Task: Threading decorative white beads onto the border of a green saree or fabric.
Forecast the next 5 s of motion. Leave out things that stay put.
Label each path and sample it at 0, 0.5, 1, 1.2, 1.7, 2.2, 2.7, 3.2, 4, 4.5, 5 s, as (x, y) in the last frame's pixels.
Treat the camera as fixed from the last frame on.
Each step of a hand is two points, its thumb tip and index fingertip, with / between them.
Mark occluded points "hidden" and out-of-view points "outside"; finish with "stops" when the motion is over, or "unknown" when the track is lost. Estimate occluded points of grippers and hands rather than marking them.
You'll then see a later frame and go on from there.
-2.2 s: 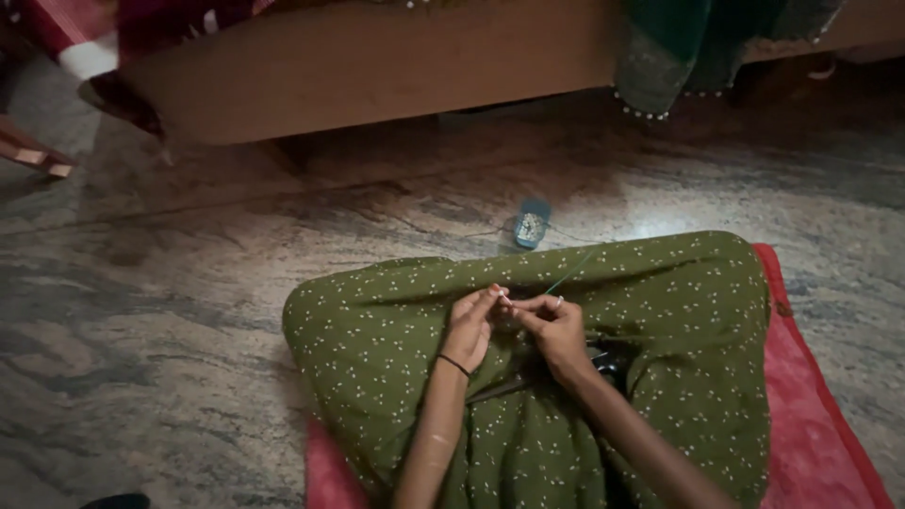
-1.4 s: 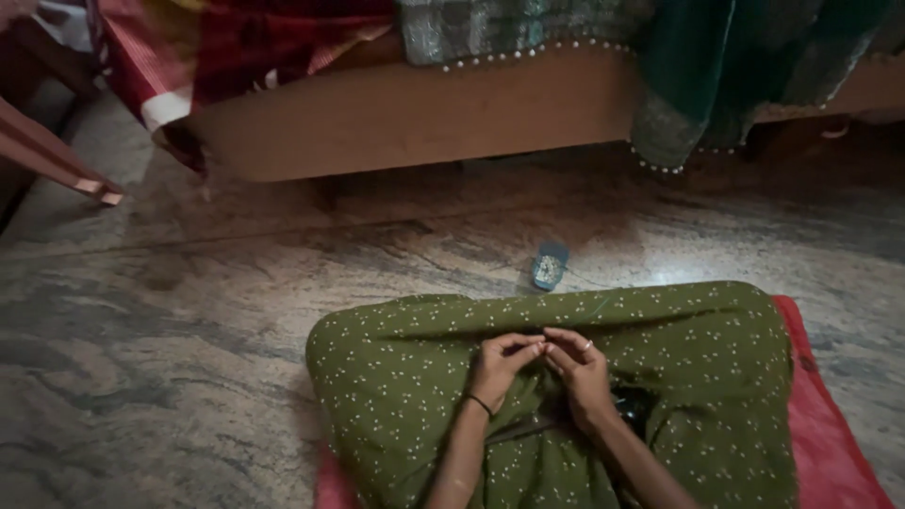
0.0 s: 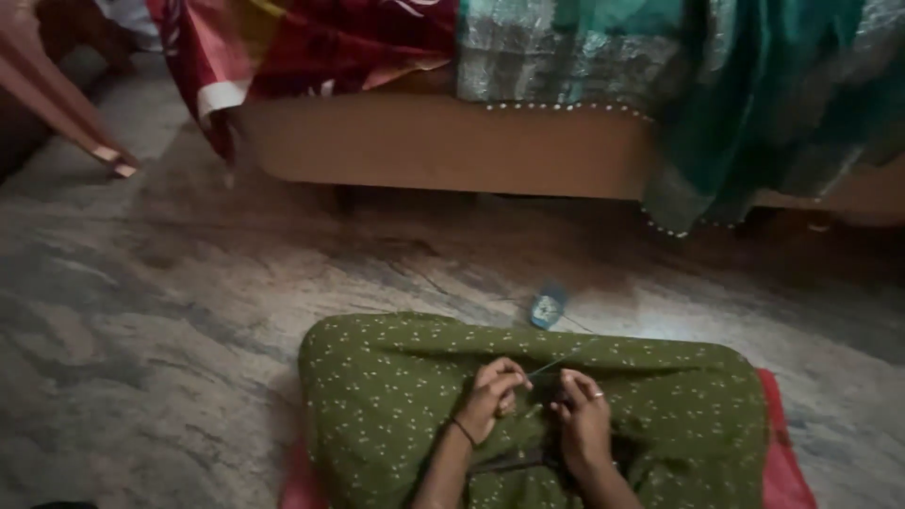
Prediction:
white bead: hidden hidden hidden hidden hidden hidden (621, 361) (626, 286) (504, 199) hidden hidden
green thread with needle: (544, 369) (553, 384) (568, 386) (581, 387) (582, 377) (558, 366) (658, 344) (613, 287) (500, 176) (483, 154) (482, 146)
green saree with silver border: (693, 78) (693, 78) (693, 78) (693, 78) (693, 78) (693, 78) (693, 78) (693, 78) outside outside outside
left hand: (518, 371)/(517, 373) (519, 400)/(522, 406) (531, 406)/(527, 417) (539, 402)/(542, 413) (521, 385)/(521, 397) (525, 363)/(565, 362) (539, 390)/(541, 401) (523, 291)/(521, 291) (464, 122)/(451, 129) (470, 125)/(471, 130) (470, 122)/(470, 127)
right hand: (570, 375)/(566, 370) (589, 372)/(587, 371) (609, 379)/(609, 373) (622, 377)/(621, 371) (646, 369)/(648, 362) (583, 374)/(577, 371) (728, 325)/(726, 323) (733, 260)/(734, 258) (503, 168)/(502, 163) (489, 151)/(488, 149) (487, 146)/(487, 142)

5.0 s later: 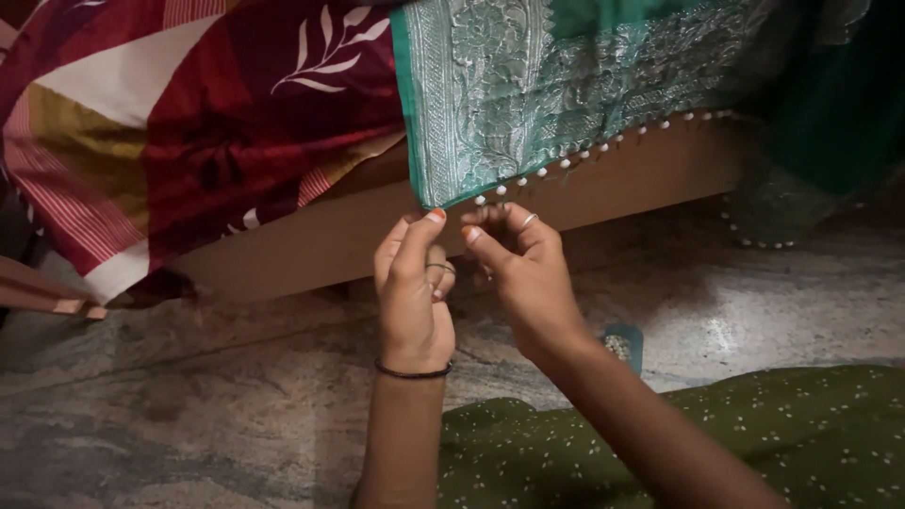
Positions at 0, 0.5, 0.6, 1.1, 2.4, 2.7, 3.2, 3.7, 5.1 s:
green thread with needle: (461, 235) (458, 235) (457, 235) (457, 234) (455, 227) stops
green saree with silver border: (622, 78) (622, 82) (621, 83) (649, 75) (732, 68) (773, 62) (806, 63) (782, 52) (831, 56)

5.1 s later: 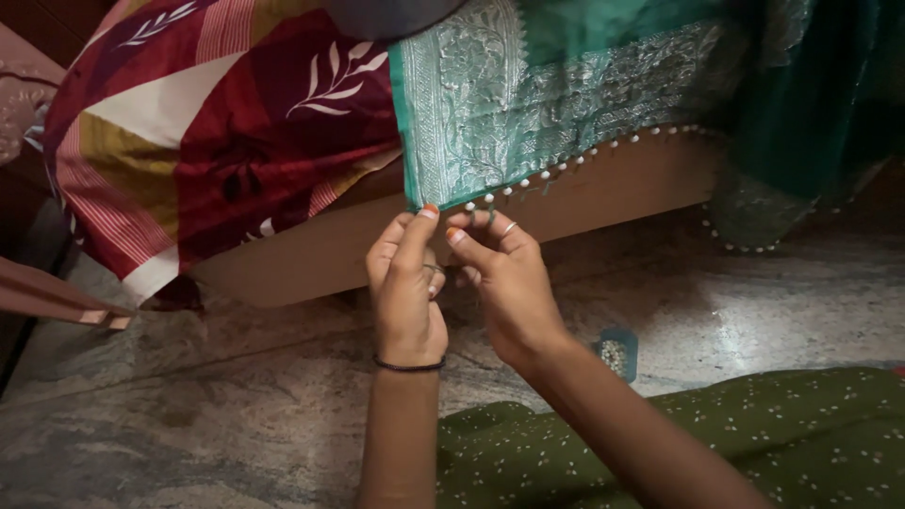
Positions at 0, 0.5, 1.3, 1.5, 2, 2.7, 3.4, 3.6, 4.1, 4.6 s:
white bead: hidden hidden hidden hidden hidden hidden hidden (464, 274) (464, 215) (478, 192)
green thread with needle: (445, 230) (451, 221) (451, 225) (451, 226) (450, 225) (452, 228) (452, 206) (466, 231) (494, 272) (562, 295)
left hand: (425, 211)/(429, 225) (432, 214)/(440, 216) (420, 215)/(426, 203) (418, 218)/(423, 204) (431, 213)/(421, 196) (437, 216)/(421, 197) (437, 214)/(412, 184) (422, 219)/(403, 197) (455, 267)/(462, 253) (480, 209)/(488, 197)
right hand: (455, 233)/(456, 225) (460, 226)/(458, 221) (462, 231)/(464, 224) (462, 232)/(464, 225) (459, 229)/(461, 223) (461, 237)/(463, 230) (462, 189)/(462, 175) (516, 175)/(511, 177) (548, 336)/(549, 345) (669, 398)/(659, 402)

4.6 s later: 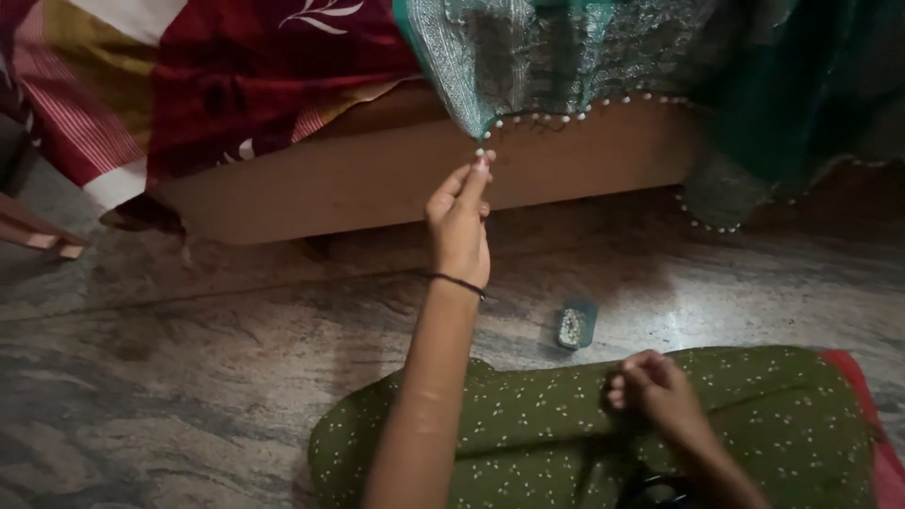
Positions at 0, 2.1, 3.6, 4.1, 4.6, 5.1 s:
white bead: (479, 153) (496, 146) (514, 419) (518, 433) stops
green thread with needle: (544, 262) (640, 259) (503, 297) (504, 305) (511, 325) (511, 340)
green saree with silver border: (643, 59) (690, 66) (778, 270) stops
left hand: (480, 169)/(488, 159) (488, 159)/(496, 156) (511, 432)/(501, 432) (511, 442)/(508, 448) stops
right hand: (628, 365)/(619, 369) (855, 402)/(845, 412) (576, 374)/(563, 362) (558, 355)/(553, 340) (542, 361)/(541, 347) (534, 350)/(532, 337)

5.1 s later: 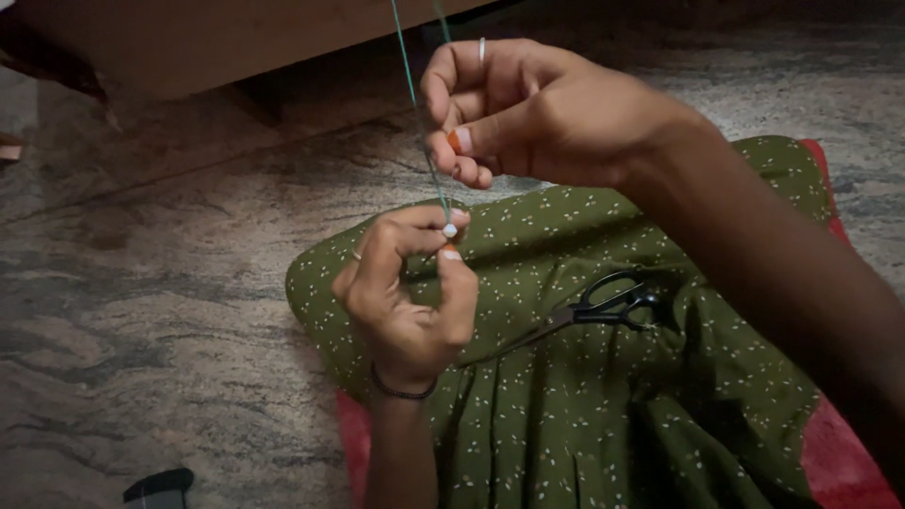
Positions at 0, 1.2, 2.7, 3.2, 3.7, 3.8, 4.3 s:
white bead: (450, 230) (454, 238) (467, 200) outside outside outside outside
green thread with needle: (421, 127) (413, 96) (415, 63) (439, 124) (463, 167) (457, 166) (423, 138)
left hand: (443, 247)/(433, 245) (447, 253)/(438, 250) (429, 212)/(437, 206) (399, 43)/(410, 39) (367, 0)/(373, 6) (364, 9)/(374, 10) (360, 29)/(364, 35)
right hand: (451, 140)/(443, 119) (447, 155)/(440, 140) (497, 273)/(502, 274) unknown

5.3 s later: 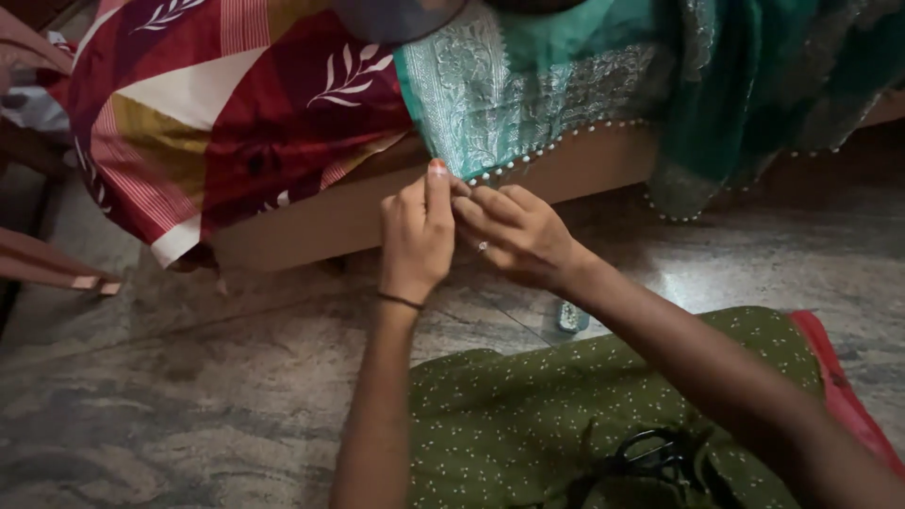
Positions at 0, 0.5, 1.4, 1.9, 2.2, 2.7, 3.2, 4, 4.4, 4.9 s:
green thread with needle: (458, 212) (469, 229) (472, 204) (462, 212) (472, 214) (478, 209) (459, 218) (480, 216) (470, 208) (467, 208)
green saree with silver border: (636, 85) (672, 54) (673, 69) (670, 76) (672, 75) (671, 69) (699, 64) (688, 55) (672, 57) (667, 63)
left hand: (438, 163)/(457, 185) (474, 181)/(470, 174) (458, 212)/(455, 200) (447, 214)/(447, 217) (456, 201)/(460, 203) (465, 202)/(469, 204) (452, 182)/(455, 204) (479, 195)/(479, 186) (459, 191)/(464, 194) (449, 216)/(450, 214)
right hand: (477, 227)/(461, 209) (490, 170)/(484, 177) (485, 205)/(482, 200) (489, 208)/(483, 210) (488, 201)/(480, 202) (493, 202)/(488, 203) (494, 228)/(486, 216) (489, 183)/(486, 188) (484, 199)/(483, 187) (488, 205)/(485, 206)

